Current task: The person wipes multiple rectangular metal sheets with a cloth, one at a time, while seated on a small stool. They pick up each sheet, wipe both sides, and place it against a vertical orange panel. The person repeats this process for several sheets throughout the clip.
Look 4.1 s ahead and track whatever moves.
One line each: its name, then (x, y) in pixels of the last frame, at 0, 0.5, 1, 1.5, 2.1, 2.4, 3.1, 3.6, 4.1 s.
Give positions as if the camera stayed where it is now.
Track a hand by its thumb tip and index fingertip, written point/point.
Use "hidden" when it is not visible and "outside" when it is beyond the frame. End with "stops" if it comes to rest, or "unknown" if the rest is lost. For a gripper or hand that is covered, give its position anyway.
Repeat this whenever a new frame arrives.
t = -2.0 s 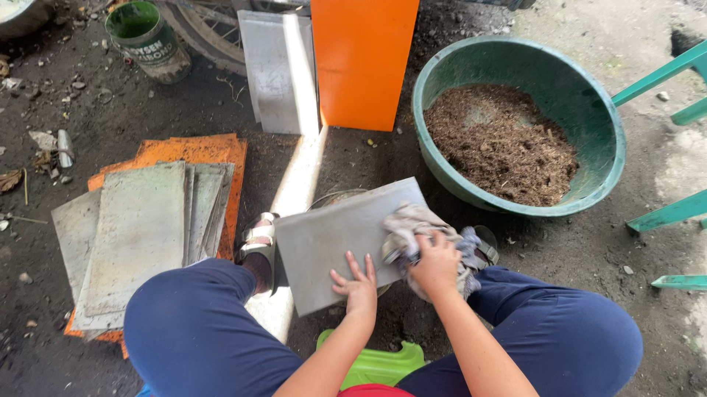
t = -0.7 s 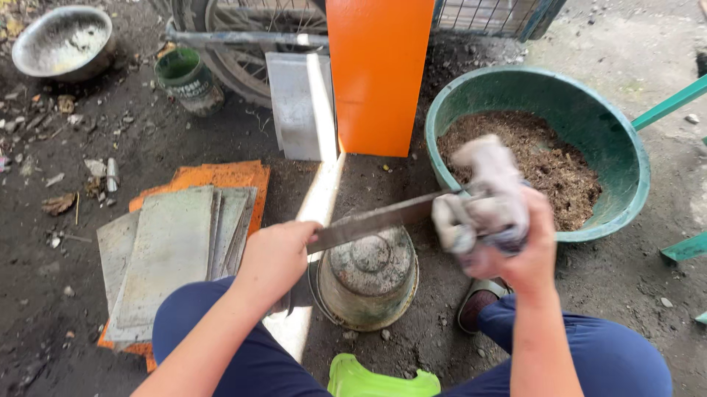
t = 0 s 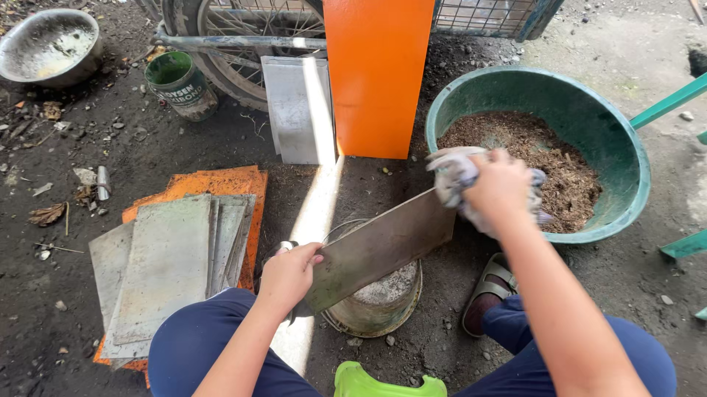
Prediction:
gray crumpled cloth: (470, 185) (453, 229) (490, 171) (465, 139) (419, 211) (450, 216) (378, 271) (460, 231) (411, 240)
rectangular gray metal sheet: (376, 251) (370, 252) (392, 193) (395, 200) (351, 202) (336, 204) (377, 275) (379, 274) (359, 275)
left hand: (311, 259)/(320, 247) (302, 262)/(313, 248) (308, 250)/(309, 242) (375, 210)/(348, 166) (343, 191)/(332, 184) (292, 189)/(290, 173) (302, 268)/(308, 267) (307, 269)/(311, 268) (299, 285)/(306, 289)
right hand: (474, 193)/(474, 164) (453, 218)/(449, 203) (495, 175)/(505, 148) (463, 142)/(461, 114) (417, 204)/(420, 178) (448, 200)/(454, 178) (323, 292)/(321, 253) (451, 218)/(465, 191) (351, 251)/(362, 206)

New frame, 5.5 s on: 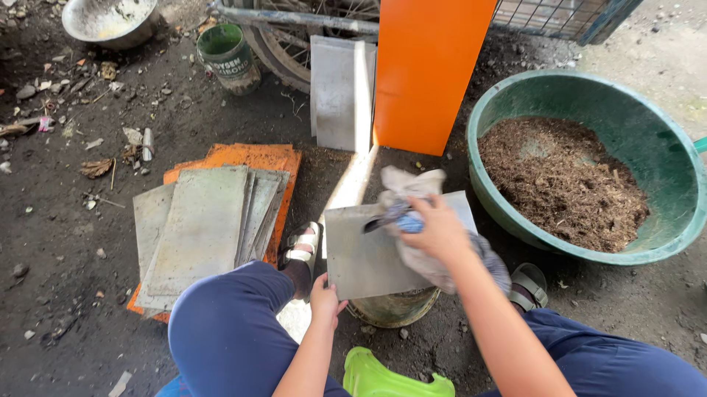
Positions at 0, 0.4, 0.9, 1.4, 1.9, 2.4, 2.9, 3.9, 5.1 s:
gray crumpled cloth: (431, 229) (385, 253) (448, 246) (396, 239) (415, 219) (418, 232) (486, 252) (435, 256) (502, 181)
rectangular gray metal sheet: (392, 248) (408, 240) (402, 248) (413, 248) (413, 248) (404, 265) (398, 257) (396, 246) (392, 220)
left hand: (333, 282)/(331, 273) (333, 284)/(334, 275) (328, 280)/(332, 277) (334, 283)/(335, 275) (340, 289)/(342, 283) (336, 253)/(335, 254) (336, 253)/(336, 257) (335, 257)/(339, 257) (333, 222)/(342, 212)
right hand: (406, 239)/(411, 199) (348, 293)/(339, 250) (431, 237)/(453, 219) (340, 267)/(335, 239) (364, 224)/(370, 205) (357, 238)/(367, 212) (482, 227)/(501, 213) (422, 292)/(445, 263) (502, 199)/(537, 166)

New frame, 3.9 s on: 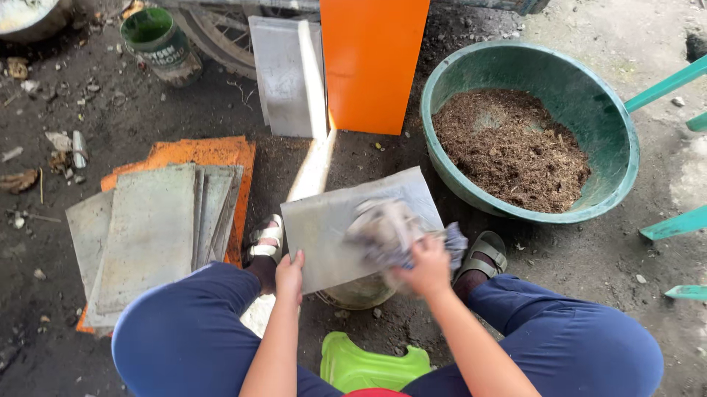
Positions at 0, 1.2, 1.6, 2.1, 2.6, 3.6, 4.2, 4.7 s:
gray crumpled cloth: (400, 235) (452, 155) (332, 205) (496, 154) (474, 163) (451, 85) (449, 144) (408, 207)
rectangular gray metal sheet: (362, 229) (350, 205) (416, 195) (377, 211) (378, 216) (347, 199) stops
left hand: (301, 248)/(306, 247) (288, 213)/(297, 202) (292, 233)/(299, 220) (300, 226)/(302, 216) (297, 232)/(299, 221) (313, 179)/(305, 163) (303, 186)/(295, 173) (299, 184)/(287, 167)
right hand: (391, 271)/(410, 241) (453, 173)/(484, 137) (306, 234)/(313, 181) (512, 154)/(522, 138) (496, 166)/(491, 152) (461, 115)/(474, 95) (449, 155)/(439, 135) (399, 206)/(403, 190)

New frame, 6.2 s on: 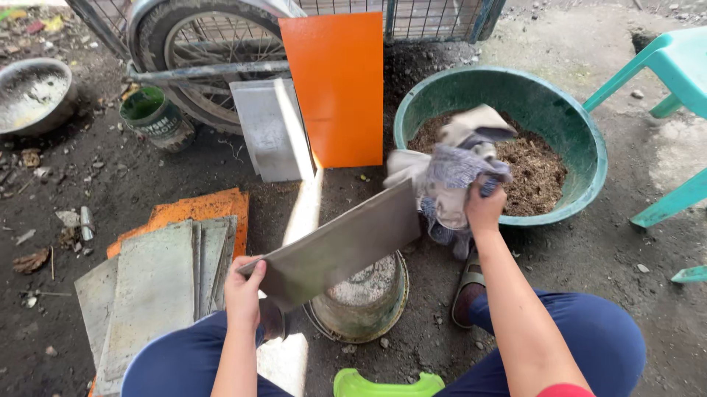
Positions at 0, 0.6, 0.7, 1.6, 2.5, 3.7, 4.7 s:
gray crumpled cloth: (455, 174) (417, 197) (422, 210) (415, 210) (432, 206) (443, 209) (391, 243)
rectangular gray metal sheet: (340, 245) (333, 257) (338, 255) (348, 268) (353, 266) (353, 259) (228, 96)
left hand: (265, 262)/(263, 260) (265, 280)/(262, 280) (267, 279)/(265, 279) (259, 292)/(268, 296) (276, 311)/(285, 307) (288, 294)/(258, 299) (152, 113)/(149, 105)
right hand: (472, 174)/(478, 170) (415, 196)/(422, 183) (423, 212)/(422, 198) (427, 198)/(449, 174) (434, 201)/(447, 170) (432, 208)/(437, 177) (379, 260)/(375, 231)

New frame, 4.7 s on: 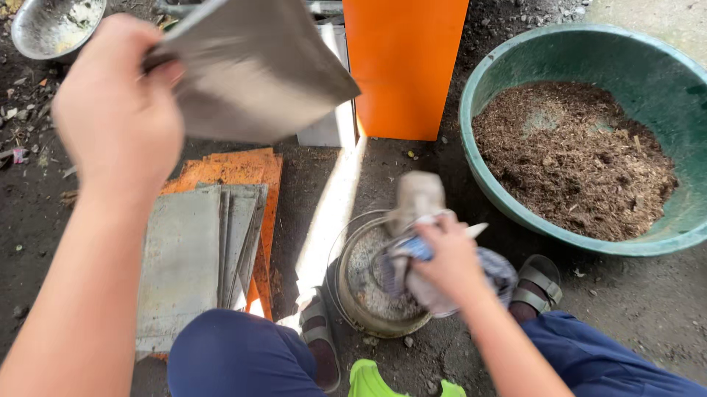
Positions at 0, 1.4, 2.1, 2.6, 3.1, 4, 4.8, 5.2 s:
gray crumpled cloth: (436, 248) (413, 261) (393, 251) hidden hidden (419, 254) (418, 254) (412, 254)
rectangular gray metal sheet: (260, 68) (332, 97) (339, 101) (319, 91) (317, 88) (311, 97) stops
rectangular gray metal sheet: (177, 265) (177, 265) (177, 265) (177, 265) (177, 265) (177, 265) (185, 253) (178, 249)
left hand: (163, 86)/(157, 76) (169, 197)/(161, 166) (335, 85)/(341, 63) (300, 68)/(314, 61) (307, 57)/(315, 42) (197, 324)/(187, 319) (210, 300)/(215, 305) (194, 292)/(196, 286)
right hand: (419, 265)/(419, 231) (382, 289)/(378, 245) (389, 276)/(384, 258) unknown

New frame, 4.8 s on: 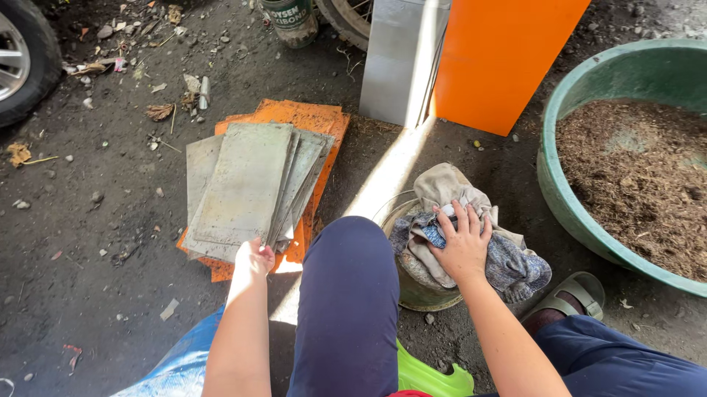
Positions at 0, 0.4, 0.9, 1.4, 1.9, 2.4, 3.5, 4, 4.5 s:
gray crumpled cloth: (464, 237) (459, 235) (545, 216) (550, 214) (426, 249) (419, 250) (544, 243) (421, 249) (585, 259)
rectangular gray metal sheet: (243, 183) (238, 178) (192, 117) (432, 232) (457, 242) (453, 241) (422, 240) (431, 234) (430, 237)
left hand: (256, 230)/(259, 236) (245, 218)/(247, 214) (179, 196)/(168, 174) (381, 274)/(380, 259) (372, 271)/(368, 264) (374, 279)/(373, 274) (365, 244)/(362, 239) (362, 243)/(363, 239) (359, 238)/(356, 236)
right hand: (428, 245)/(437, 209) (419, 251)/(435, 204) (553, 209)/(589, 180) (544, 221)/(585, 184) (385, 265)/(396, 230) (395, 264)/(394, 232) (537, 242)/(557, 220) (384, 278)/(386, 245) (586, 245)/(618, 226)

